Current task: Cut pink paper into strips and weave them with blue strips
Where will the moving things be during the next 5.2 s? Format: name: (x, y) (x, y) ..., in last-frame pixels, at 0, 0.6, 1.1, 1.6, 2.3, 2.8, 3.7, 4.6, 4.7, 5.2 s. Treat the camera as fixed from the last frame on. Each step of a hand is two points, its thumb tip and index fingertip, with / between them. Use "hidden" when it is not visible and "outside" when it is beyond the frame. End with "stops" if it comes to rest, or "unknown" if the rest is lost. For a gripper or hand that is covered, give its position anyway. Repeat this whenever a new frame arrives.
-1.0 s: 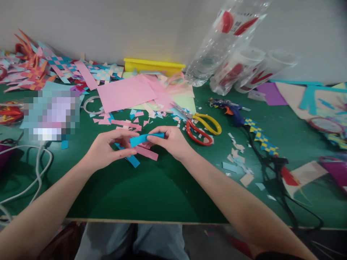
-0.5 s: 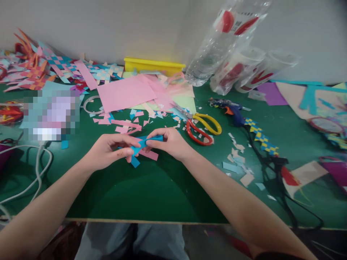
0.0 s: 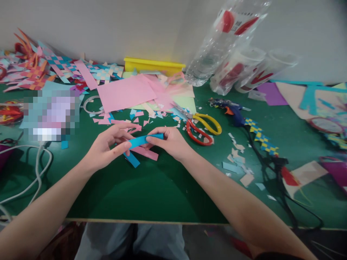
folded blue paper strip: (143, 140) (139, 136) (138, 133) (138, 132) (139, 131) (138, 129) (137, 133) stops
folded blue paper strip: hidden hidden (149, 138) (149, 138) (149, 138) (149, 138) (148, 138) (168, 120) (172, 117) (171, 125)
left hand: (133, 144)/(137, 131) (129, 138)/(130, 139) (127, 135)/(127, 134) (126, 135)/(126, 133) (126, 134)/(126, 133) (122, 131)/(125, 130) (132, 141)/(136, 136) (136, 146)/(137, 146) stops
right hand: (145, 140)/(146, 140) (145, 138)/(146, 137) (149, 133)/(151, 131) (150, 132)/(150, 129) (151, 130)/(153, 130) (153, 130)/(153, 127) (152, 139)/(150, 139) (176, 115)/(175, 112) (180, 113)/(181, 109) (176, 115)/(166, 108)

